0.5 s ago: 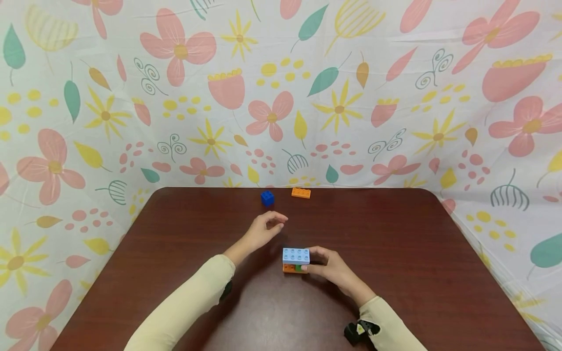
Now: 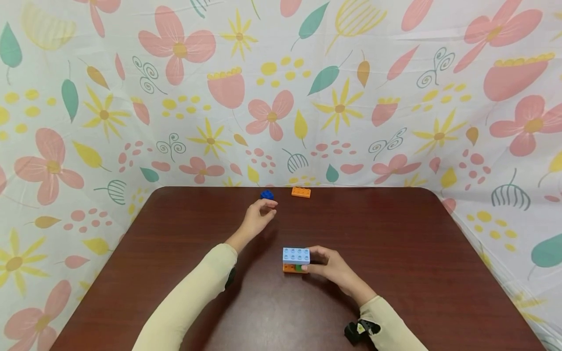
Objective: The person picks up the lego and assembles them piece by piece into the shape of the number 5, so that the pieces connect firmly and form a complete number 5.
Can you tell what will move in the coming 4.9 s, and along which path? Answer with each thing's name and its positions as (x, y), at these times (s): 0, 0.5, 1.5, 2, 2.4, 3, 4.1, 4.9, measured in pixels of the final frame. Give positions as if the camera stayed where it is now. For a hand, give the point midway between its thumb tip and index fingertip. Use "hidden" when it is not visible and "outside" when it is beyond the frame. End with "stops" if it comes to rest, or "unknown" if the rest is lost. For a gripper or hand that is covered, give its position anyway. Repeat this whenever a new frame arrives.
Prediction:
dark blue square lego brick: (267, 196) (267, 196) (267, 198) (267, 198) (267, 199) (266, 202) (269, 206) (275, 214)
left hand: (286, 208) (278, 199) (276, 195) (278, 197) (278, 199) (276, 200) (278, 205) (283, 213)

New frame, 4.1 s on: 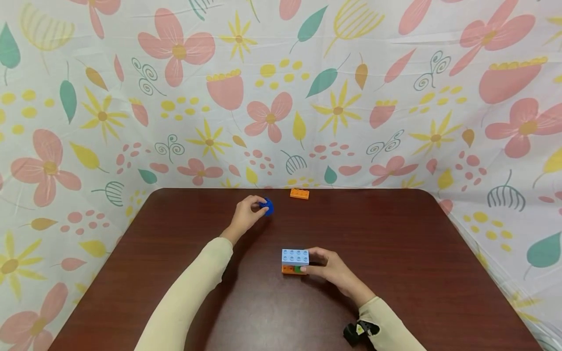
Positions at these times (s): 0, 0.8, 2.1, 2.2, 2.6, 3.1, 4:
dark blue square lego brick: (268, 208) (274, 215) (288, 235) (288, 237) (287, 244) (286, 249) (288, 251)
left hand: (276, 207) (282, 214) (295, 235) (295, 236) (294, 245) (294, 251) (295, 254)

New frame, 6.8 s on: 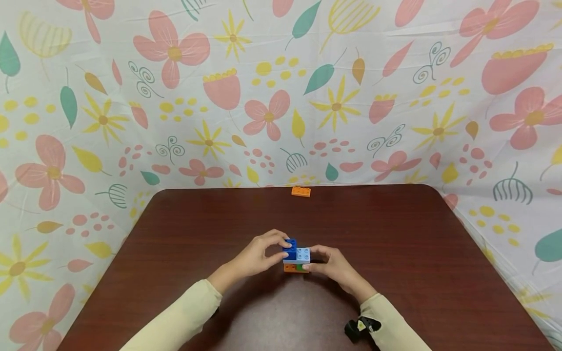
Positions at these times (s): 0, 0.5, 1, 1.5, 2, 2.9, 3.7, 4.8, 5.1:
right hand: (312, 259) (312, 260) (312, 260) (312, 260) (312, 259) (316, 259) (320, 225) (322, 197) (319, 195)

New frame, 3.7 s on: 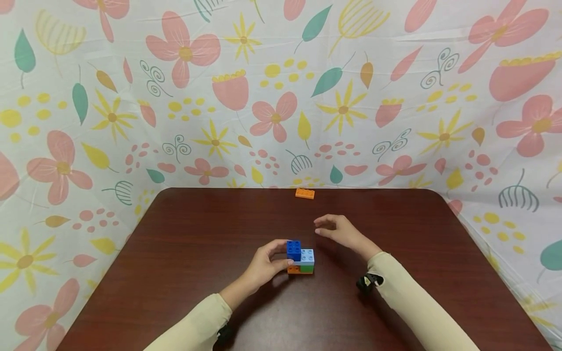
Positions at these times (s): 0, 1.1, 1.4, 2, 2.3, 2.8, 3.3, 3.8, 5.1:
right hand: (325, 227) (327, 199) (323, 197) (318, 195) (318, 192) (317, 191) (314, 195) (317, 198) (322, 200)

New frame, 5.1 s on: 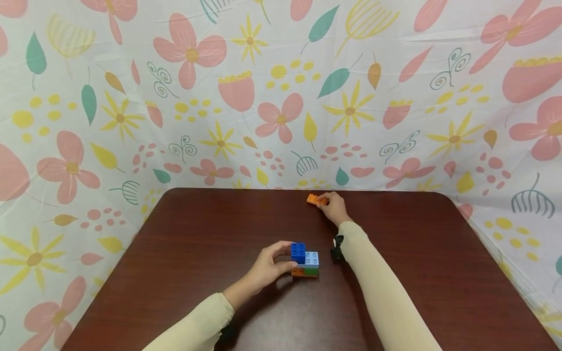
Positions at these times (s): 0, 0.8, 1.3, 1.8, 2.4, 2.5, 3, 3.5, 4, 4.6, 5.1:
flat orange lego plate: (316, 200) (321, 198) (324, 197) (328, 199) (328, 203) (327, 203) (325, 208) (322, 213) (321, 218) (319, 226) (314, 234)
right hand: (327, 202) (332, 200) (334, 198) (336, 200) (337, 204) (337, 205) (333, 210) (332, 216) (331, 222) (330, 232) (325, 241)

